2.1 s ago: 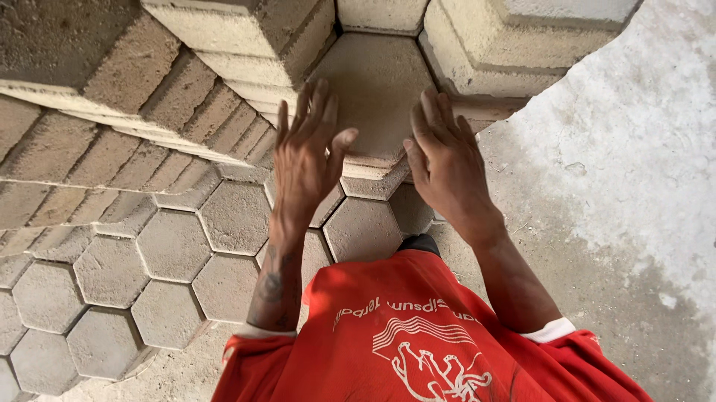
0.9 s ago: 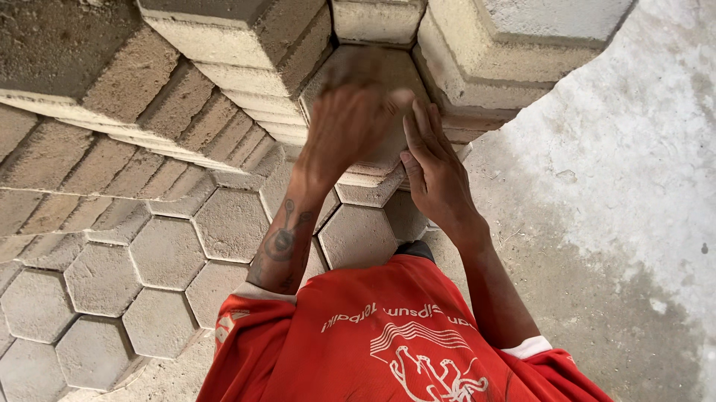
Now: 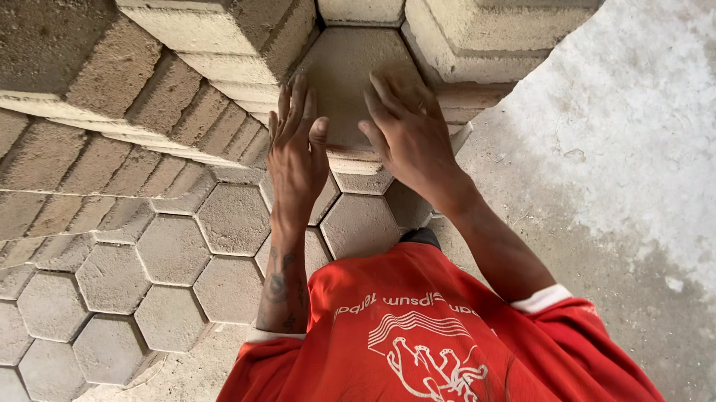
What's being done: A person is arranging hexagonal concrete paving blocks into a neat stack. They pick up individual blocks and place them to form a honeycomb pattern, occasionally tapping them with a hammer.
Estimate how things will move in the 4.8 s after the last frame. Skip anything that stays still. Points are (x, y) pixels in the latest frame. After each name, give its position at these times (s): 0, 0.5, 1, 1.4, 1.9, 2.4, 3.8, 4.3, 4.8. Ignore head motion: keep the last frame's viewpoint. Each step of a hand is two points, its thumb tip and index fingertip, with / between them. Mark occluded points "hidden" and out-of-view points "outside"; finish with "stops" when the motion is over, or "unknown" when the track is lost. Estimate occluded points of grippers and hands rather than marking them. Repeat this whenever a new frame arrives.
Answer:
left hand: (325, 123)/(314, 86) (330, 138)/(311, 90) (363, 94)/(312, 69) (365, 116)/(321, 78) (314, 155)/(288, 114) (350, 162)/(327, 130) (405, 253)/(401, 241) (425, 277)/(421, 272) (404, 235)/(402, 233)
right hand: (362, 123)/(364, 90) (366, 136)/(376, 93) (392, 150)/(398, 107) (391, 149)/(397, 106) (377, 151)/(383, 106) (380, 160)/(381, 123) (467, 236)/(466, 224) (438, 216)/(446, 210) (423, 200)/(426, 200)

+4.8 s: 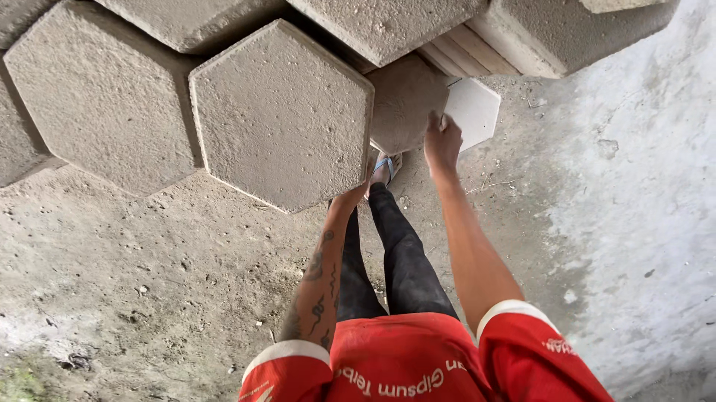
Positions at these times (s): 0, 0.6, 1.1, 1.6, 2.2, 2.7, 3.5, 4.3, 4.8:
gray hexagonal concrete paving block: (404, 104) (405, 133) (404, 152) (453, 388) hidden hidden hidden hidden hidden
left hand: (372, 156)/(371, 147) (373, 163)/(364, 157) (372, 172)/(366, 170) (380, 330)/(356, 278) unknown
right hand: (432, 115)/(434, 117) (434, 121)/(451, 99) (429, 141)/(444, 132) (495, 334)/(488, 287) unknown

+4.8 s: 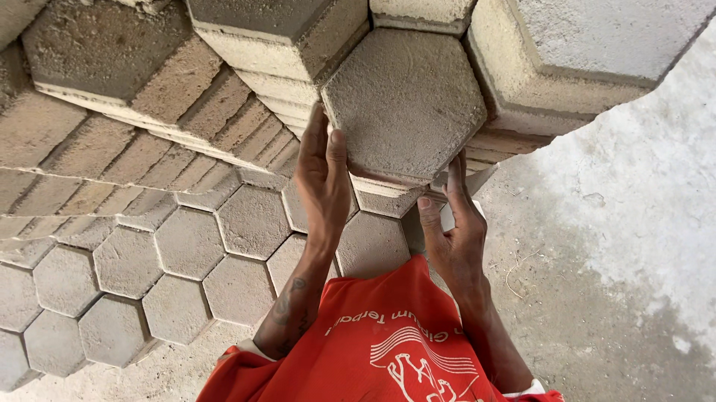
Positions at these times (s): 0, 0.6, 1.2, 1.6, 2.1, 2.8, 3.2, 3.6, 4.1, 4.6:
gray hexagonal concrete paving block: (404, 106) (408, 111) (409, 139) (409, 141) (399, 145) (390, 130) (396, 118) (405, 105) stops
left hand: (338, 133)/(318, 104) (354, 144)/(315, 94) (321, 151)/(324, 122) (330, 159)/(330, 125) (323, 160)/(318, 115) (351, 195)/(314, 142) (366, 193)/(324, 150) (372, 185)/(334, 142) (358, 189)/(330, 131) (376, 179)/(364, 120)
right hand: (424, 196)/(451, 155) (418, 207)/(442, 164) (439, 230)/(468, 187) (417, 242)/(472, 177) (384, 260)/(439, 214) (399, 230)/(448, 183) (409, 201)/(451, 160) (417, 181)/(450, 146) (398, 213)/(403, 168) (445, 195)/(451, 146)

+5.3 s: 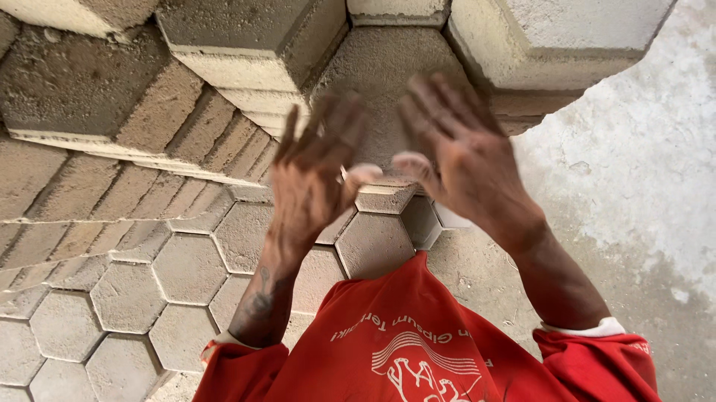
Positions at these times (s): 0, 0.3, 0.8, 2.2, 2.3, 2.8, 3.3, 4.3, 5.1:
left hand: (372, 176)/(362, 105) (369, 187)/(371, 113) (428, 158)/(409, 79) (362, 124)/(352, 75) (357, 122)/(350, 74) (351, 122)/(350, 75) (425, 134)/(372, 63) (374, 193)/(341, 111) (367, 175)/(339, 104)
right hand: (397, 160)/(409, 93) (413, 126)/(436, 72) (444, 158)/(434, 115) (381, 131)/(397, 68) (371, 105)/(404, 47) (391, 89)/(436, 51) (446, 176)/(458, 115) (424, 168)/(440, 103) (422, 169)/(418, 129)

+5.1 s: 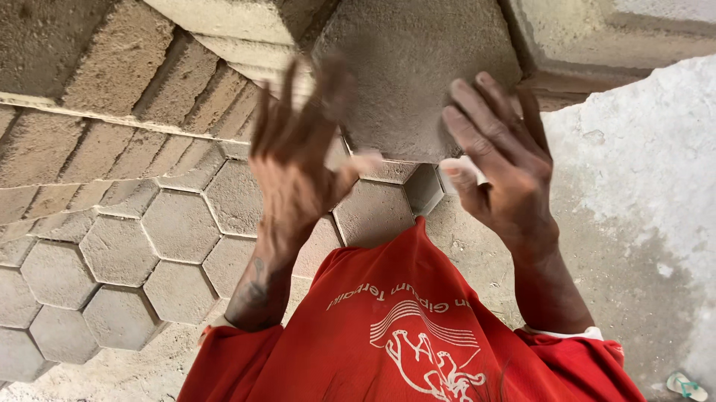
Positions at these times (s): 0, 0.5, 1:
left hand: (378, 167)/(349, 72) (442, 151)/(402, 61) (432, 106)/(358, 22)

